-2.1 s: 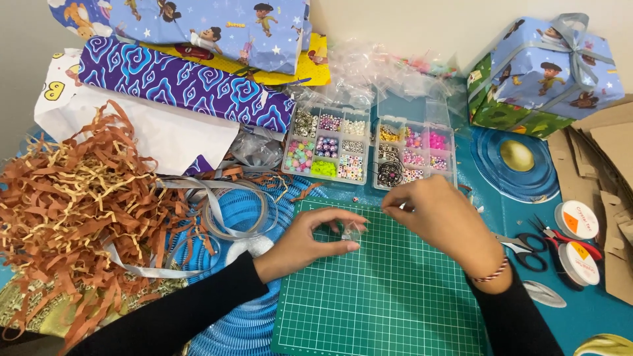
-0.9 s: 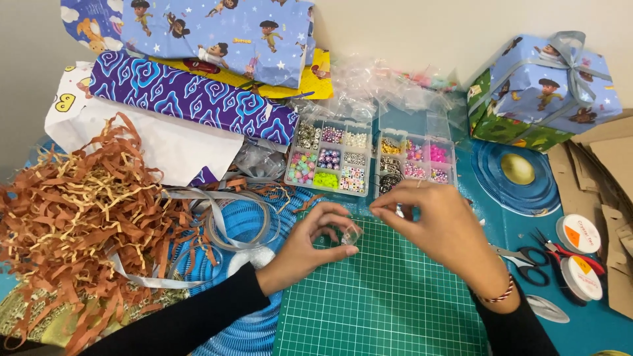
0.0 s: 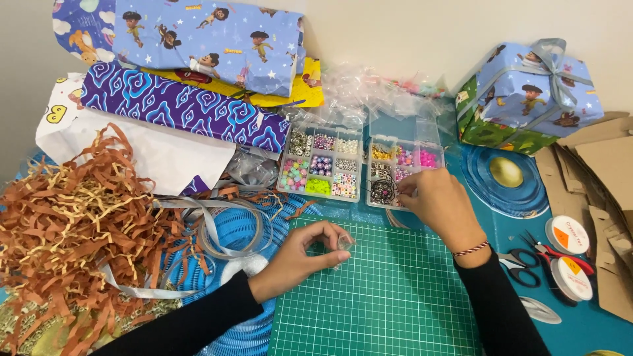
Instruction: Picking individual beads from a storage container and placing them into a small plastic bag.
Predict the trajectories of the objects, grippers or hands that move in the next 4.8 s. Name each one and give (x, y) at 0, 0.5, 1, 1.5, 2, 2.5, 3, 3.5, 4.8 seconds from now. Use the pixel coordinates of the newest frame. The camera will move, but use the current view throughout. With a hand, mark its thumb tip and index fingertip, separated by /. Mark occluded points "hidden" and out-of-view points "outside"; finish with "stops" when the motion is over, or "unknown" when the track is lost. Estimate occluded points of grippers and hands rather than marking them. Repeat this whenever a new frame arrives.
small clear plastic bag of beads: (345, 243) (346, 245) (344, 249) (345, 246) (344, 248) (345, 248) (346, 250) (345, 248) (330, 248)
left hand: (345, 254)/(334, 253) (345, 256)/(334, 253) (348, 260)/(336, 253) (347, 260)/(334, 252) (347, 260)/(335, 253) (350, 265)/(335, 255) (350, 264)/(336, 255) (349, 264)/(336, 255) (330, 229)/(328, 240)
right hand: (401, 198)/(401, 193) (405, 196)/(402, 196) (353, 246)/(345, 242) (358, 243)/(348, 238) (425, 195)/(420, 197) (413, 201)/(410, 199) (412, 198)/(409, 196) (407, 200)/(401, 196) (412, 203)/(408, 197)

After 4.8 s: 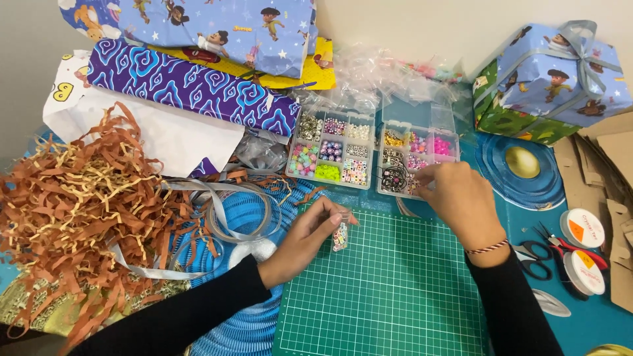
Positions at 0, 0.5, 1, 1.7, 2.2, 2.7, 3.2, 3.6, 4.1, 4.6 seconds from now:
small clear plastic bag of beads: (340, 234) (343, 234) (353, 234) (353, 236) (354, 234) (354, 235) stops
left hand: (341, 216)/(339, 226) (349, 226)/(339, 230) (358, 246)/(344, 232) (357, 248)/(343, 235) (359, 250)/(344, 235) (361, 250)/(345, 236) stops
right hand: (425, 192)/(420, 186) (416, 186)/(420, 182) (362, 234)/(360, 233) (360, 228)/(354, 224) (407, 215)/(426, 225) (414, 211)/(420, 222) (412, 211)/(416, 219) (408, 214)/(405, 212) (410, 213)/(405, 208) (400, 203)/(409, 220)

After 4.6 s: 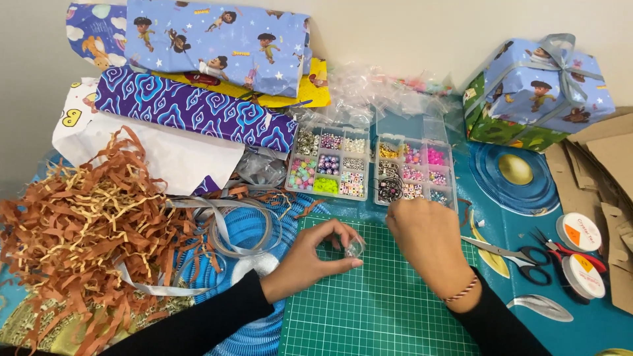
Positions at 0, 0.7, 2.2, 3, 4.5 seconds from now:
left hand: (359, 261)/(345, 251) (359, 262)/(344, 252) (346, 236)/(350, 224) (354, 253)/(365, 231) (354, 259)/(364, 228)
right hand: (397, 214)/(406, 230) (398, 190)/(393, 190) (360, 244)/(353, 241) (363, 237)/(361, 235) (369, 243)/(355, 255)

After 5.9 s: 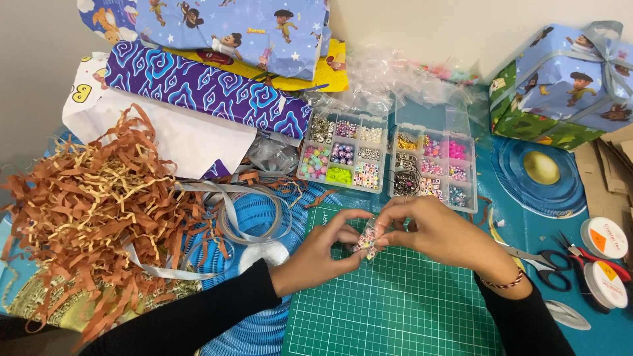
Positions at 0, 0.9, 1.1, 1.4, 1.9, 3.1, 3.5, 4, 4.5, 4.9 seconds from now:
small clear plastic bag of beads: (369, 239) (370, 246) (373, 248) (367, 241) (362, 235) (363, 246) (363, 241) (366, 244) (370, 257) (369, 258)
left hand: (367, 257)/(373, 215) (368, 255)/(372, 249) (367, 262)/(374, 254) (363, 250)/(367, 249) (358, 245)/(364, 241) (370, 255)/(375, 248) (365, 245)/(373, 239) (372, 253)/(373, 262) (372, 262)/(379, 251) (371, 260)/(372, 256)
right hand: (381, 241)/(378, 243) (393, 252)/(367, 253) (385, 251)/(377, 257) (383, 243)/(364, 244) (381, 237)/(367, 233) (372, 245)/(372, 231) (371, 243)/(370, 241) (375, 236)/(374, 237) (375, 247)/(379, 252) (376, 252)/(378, 252)

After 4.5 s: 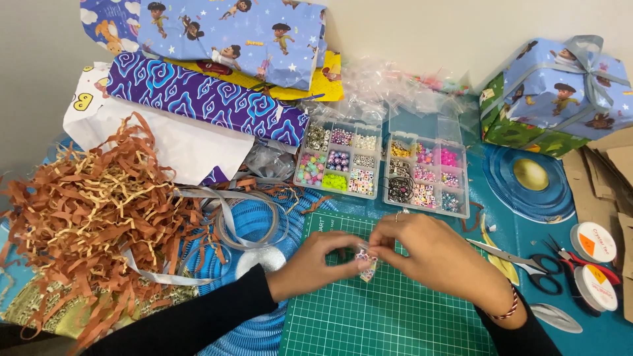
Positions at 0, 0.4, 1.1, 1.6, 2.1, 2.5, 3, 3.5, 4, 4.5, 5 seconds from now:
small clear plastic bag of beads: (366, 261) (365, 262) (365, 253) (360, 255) (367, 263) (358, 263) (360, 265) (353, 244) (355, 238) (361, 236) (361, 236)
left hand: (368, 265)/(375, 255) (367, 264)/(368, 260) (363, 258)/(371, 238) (360, 260)/(362, 258) (365, 258)/(365, 260) (361, 251)/(365, 253) (359, 242)/(368, 239) (354, 234)/(350, 236) (351, 229)/(354, 236) (356, 239)/(357, 238) (355, 237)/(357, 238)
right hand: (371, 251)/(375, 256) (372, 255)/(374, 256) (376, 254)/(370, 250) (372, 254)/(370, 254) (371, 251)/(369, 253) (369, 259)/(372, 262) (377, 255)/(373, 266) (368, 236)/(367, 245) (367, 228)/(359, 230) (370, 229)/(361, 226) (366, 232)/(359, 226)

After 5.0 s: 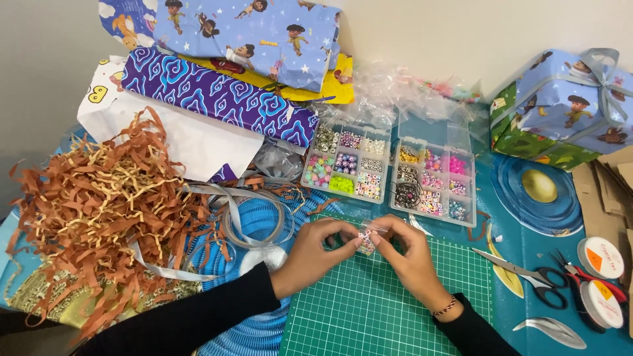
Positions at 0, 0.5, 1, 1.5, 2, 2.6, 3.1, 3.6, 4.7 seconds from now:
small clear plastic bag of beads: (367, 239) (369, 238) (359, 238) (362, 245) (362, 253) (366, 252) (365, 247) (361, 231) (367, 238)
left hand: (361, 240)/(363, 242) (363, 241)/(365, 238) (362, 244)/(362, 238) (362, 239)/(364, 242) (361, 240)/(354, 253) (363, 245)/(364, 242) (359, 246)/(356, 246) (358, 231)/(355, 235) (358, 236)/(358, 236)
right hand: (372, 236)/(365, 230) (379, 233)/(368, 230) (368, 239)/(362, 233) (369, 238)/(366, 230) (370, 240)/(364, 233) (371, 237)/(369, 232) (369, 237)/(366, 229) (364, 245)/(362, 238) (378, 240)/(372, 245)

